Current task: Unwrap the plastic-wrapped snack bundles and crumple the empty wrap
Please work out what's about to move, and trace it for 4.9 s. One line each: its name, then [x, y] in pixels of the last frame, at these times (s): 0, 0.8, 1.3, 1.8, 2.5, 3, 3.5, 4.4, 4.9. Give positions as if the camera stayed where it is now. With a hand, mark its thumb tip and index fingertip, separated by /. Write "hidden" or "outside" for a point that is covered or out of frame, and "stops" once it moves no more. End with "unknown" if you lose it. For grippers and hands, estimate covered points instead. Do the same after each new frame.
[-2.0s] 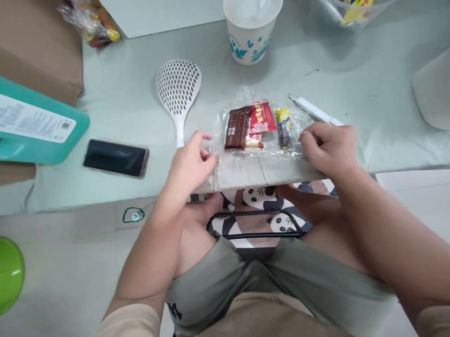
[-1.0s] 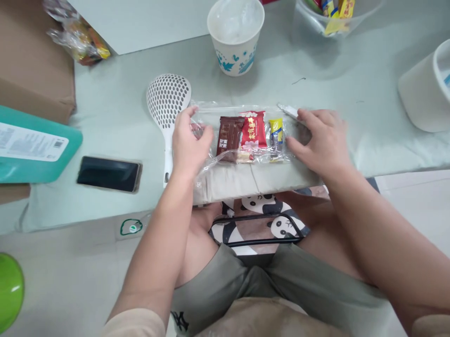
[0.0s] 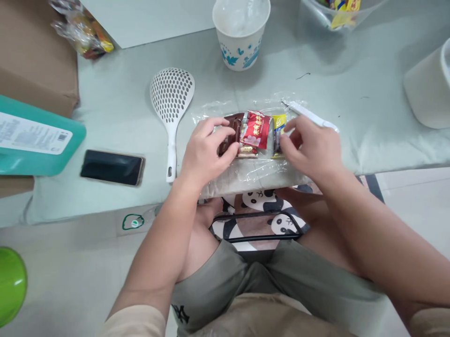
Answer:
bunch of red, brown and yellow snack packets: [252, 134] [257, 128] [254, 128] [227, 114] [217, 115] [252, 109] [258, 115] [278, 115] [316, 94]
left hand: [237, 148]/[239, 135] [259, 147]/[247, 129] [245, 147]/[250, 126] unknown
right hand: [279, 140]/[283, 138] [277, 128]/[270, 114] [261, 139]/[256, 120] [271, 127]/[268, 111] [267, 131]/[266, 114] [319, 100]/[304, 99] unknown

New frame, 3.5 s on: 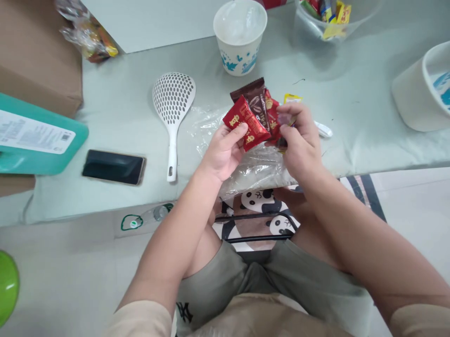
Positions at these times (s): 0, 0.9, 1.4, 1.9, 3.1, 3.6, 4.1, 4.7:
clear plastic wrap: [247, 161] [247, 161] [247, 161] [247, 161] [249, 149] [253, 147] [255, 146] [242, 158]
bunch of red, brown and yellow snack packets: [256, 117] [275, 118] [310, 99] hidden outside stops
left hand: [251, 119]/[248, 117] [266, 121]/[258, 111] [250, 94]/[267, 97] [266, 91]/[284, 96] [229, 127]/[221, 103] [225, 108]/[225, 118] [214, 106]/[219, 115] [263, 132]/[266, 134]

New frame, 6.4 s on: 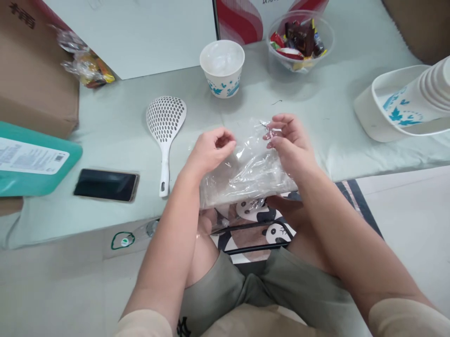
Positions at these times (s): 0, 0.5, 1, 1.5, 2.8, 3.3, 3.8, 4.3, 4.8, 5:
clear plastic wrap: [246, 164] [225, 141] [235, 142] [239, 150] [237, 155] [234, 151] [242, 137] [243, 130] stops
left hand: [233, 144]/[233, 145] [191, 120]/[189, 123] [181, 115]/[180, 122] [213, 138]/[206, 129] [206, 128]/[191, 130] [196, 122]/[178, 130] [204, 129]/[200, 126] [196, 126]/[192, 125] [192, 128]/[188, 128] [198, 131]/[192, 128]
right hand: [270, 138]/[273, 122] [260, 139]/[240, 139] [271, 136]/[272, 137] [277, 124]/[276, 126] [286, 115]/[276, 124] [267, 132]/[272, 136] [284, 125]/[286, 122] [290, 119]/[288, 121] [287, 130]/[291, 135] [282, 130]/[286, 132]

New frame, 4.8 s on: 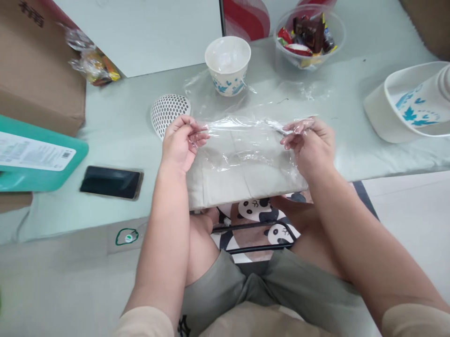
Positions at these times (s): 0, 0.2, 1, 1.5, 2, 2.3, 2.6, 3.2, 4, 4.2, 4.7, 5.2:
clear plastic wrap: [247, 129] [248, 129] [245, 141] [237, 137] [245, 140] [243, 148] [242, 146] [253, 136] [251, 143] [249, 139] [251, 137] [246, 142]
white utility knife: [281, 129] [281, 129] [281, 129] [281, 129] [281, 129] [281, 129] [281, 129] [281, 129] [281, 129] [281, 129] [290, 131] [290, 133]
left hand: [197, 127]/[193, 126] [203, 129]/[196, 126] [189, 113]/[192, 117] [185, 108]/[184, 113] [203, 118]/[196, 114] [199, 110]/[204, 126] [190, 101]/[199, 121] [216, 137]/[207, 121] [202, 134]/[197, 132] [200, 129]/[194, 129] [200, 130]/[196, 129] [201, 131]/[198, 130]
right hand: [293, 129]/[298, 135] [288, 130]/[292, 131] [287, 124]/[290, 118] [274, 133]/[277, 136] [295, 119]/[293, 125] [292, 124]/[291, 138] [305, 114]/[297, 134] [293, 122]/[301, 124] [298, 125]/[307, 126] [293, 128]/[301, 128] [283, 132]/[306, 106] [295, 138]/[285, 134]

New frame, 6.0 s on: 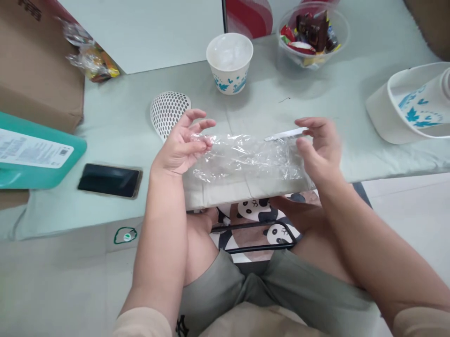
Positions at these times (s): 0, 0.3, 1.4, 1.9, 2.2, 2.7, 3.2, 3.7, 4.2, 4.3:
clear plastic wrap: [247, 157] [240, 167] [242, 140] [241, 142] [243, 145] [257, 137] [253, 139] [256, 137] [252, 146] [249, 145]
left hand: [210, 147]/[202, 117] [206, 162]/[203, 122] [206, 112]/[195, 107] unknown
right hand: [299, 139]/[298, 126] [270, 162]/[269, 143] [283, 144]/[283, 141] [275, 144]/[288, 144] [277, 140]/[283, 144] [308, 124]/[306, 129] [295, 133]/[291, 140] [300, 134]/[304, 134] [327, 119]/[301, 148] [297, 135]/[290, 151]

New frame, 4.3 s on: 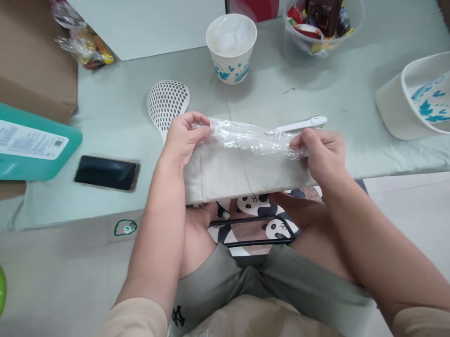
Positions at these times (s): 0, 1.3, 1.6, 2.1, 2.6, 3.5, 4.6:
clear plastic wrap: [250, 138] [220, 155] [231, 161] [282, 198] [264, 172] [247, 193] [250, 191]
left hand: [211, 126]/[207, 124] [201, 106]/[184, 93] [201, 119]/[193, 106] [252, 172]/[258, 167] [258, 205]/[259, 177] [248, 181]/[270, 182] [240, 169]/[250, 197]
right hand: [301, 128]/[292, 146] [244, 221]/[236, 226] [244, 213]/[234, 221] [301, 239]/[247, 226] [275, 158]/[263, 143] [259, 192]/[256, 198] [251, 218]/[252, 220]

